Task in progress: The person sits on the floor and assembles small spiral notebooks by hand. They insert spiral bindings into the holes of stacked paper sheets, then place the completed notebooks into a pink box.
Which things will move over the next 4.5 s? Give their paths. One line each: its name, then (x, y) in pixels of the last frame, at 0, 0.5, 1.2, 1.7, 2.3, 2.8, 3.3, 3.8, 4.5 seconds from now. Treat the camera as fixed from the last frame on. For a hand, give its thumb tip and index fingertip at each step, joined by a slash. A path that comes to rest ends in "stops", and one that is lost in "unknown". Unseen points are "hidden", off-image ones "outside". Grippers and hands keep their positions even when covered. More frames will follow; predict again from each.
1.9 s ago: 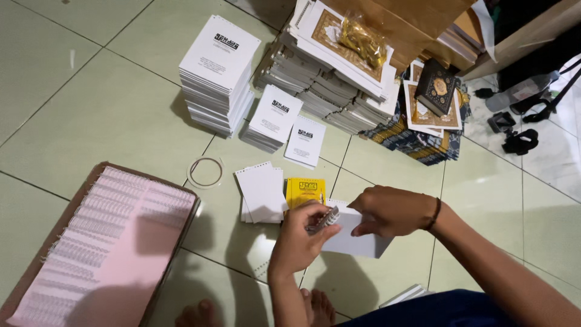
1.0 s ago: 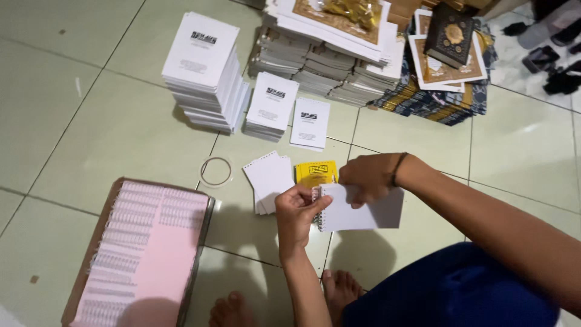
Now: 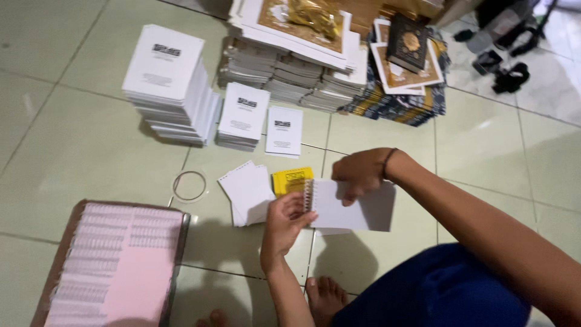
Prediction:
white spiral-bound notebook: (350, 205) (291, 201) (312, 215) (312, 211) (322, 210) (360, 218) (462, 258) (514, 316) (490, 296)
left hand: (320, 217)/(305, 196) (266, 191)/(274, 179) (322, 209)/(307, 185) (319, 200)/(311, 182) (332, 204)/(306, 182) (366, 219)/(360, 200) (450, 269)/(450, 252) (491, 309)/(498, 282) (426, 234)/(423, 220)
right hand: (345, 207)/(337, 187) (301, 196)/(323, 197) (302, 186)/(304, 183) (304, 181)/(307, 176) (326, 181)/(330, 187) (379, 198)/(384, 192) (493, 245)/(498, 243) (532, 301)/(528, 297) (424, 234)/(421, 216)

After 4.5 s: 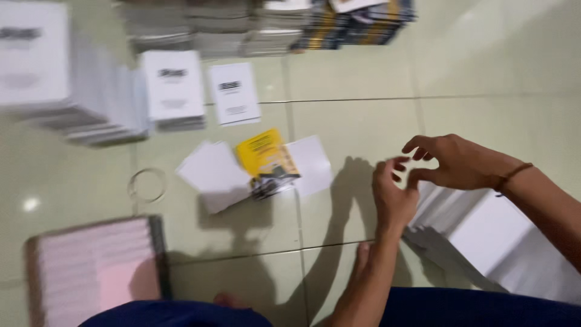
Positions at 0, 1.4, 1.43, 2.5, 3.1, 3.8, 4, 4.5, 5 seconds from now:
small stack of printed white pages: (234, 93) (251, 90) (250, 90) (286, 123) (276, 163) (284, 163) (284, 162) (288, 168) (222, 190)
left hand: (414, 174)/(409, 160) (224, 170)/(218, 165) (223, 170)/(219, 165) (244, 154)/(225, 144) (268, 156)/(255, 144) (292, 172)/(272, 164) (286, 169)/(272, 161) (283, 166)/(273, 154) (224, 183)/(208, 182)
right hand: (411, 176)/(406, 155) (244, 101)/(275, 91) (245, 103)/(273, 89) (284, 138)/(288, 129) (271, 174)/(283, 159) (282, 168)/(290, 162) (283, 167)/(282, 165) (297, 170)/(290, 152) (282, 169)/(295, 154)

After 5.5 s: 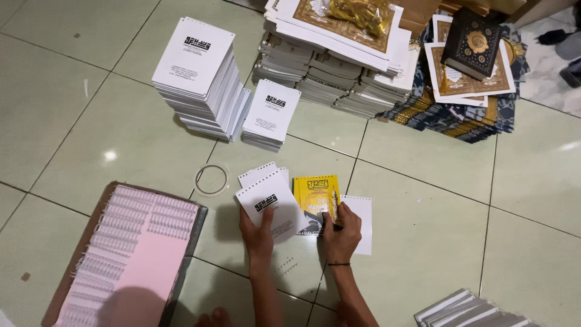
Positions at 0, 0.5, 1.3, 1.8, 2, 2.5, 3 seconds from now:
small stack of printed white pages: (271, 210) (252, 209) (267, 217) (229, 231) (219, 236) (224, 233) (243, 226)
yellow printed notebook cover: (317, 204) (312, 205) (305, 214) (222, 234) (211, 239) (215, 237) (237, 231)
blank white punched sheet: (260, 174) (260, 174) (260, 174) (260, 174) (260, 174) (260, 200) (288, 205)
left hand: (270, 205)/(262, 199) (258, 208)/(243, 202) (271, 214)/(263, 202) (227, 223)/(215, 220) (215, 229)/(200, 221) (219, 229)/(204, 219) (242, 217)/(232, 212)
right hand: (324, 213)/(341, 206) (328, 209)/(339, 212) (325, 217)/(332, 231) (267, 209)/(284, 195) (274, 205)/(286, 192) (274, 205)/(282, 203) (306, 215)/(302, 215)

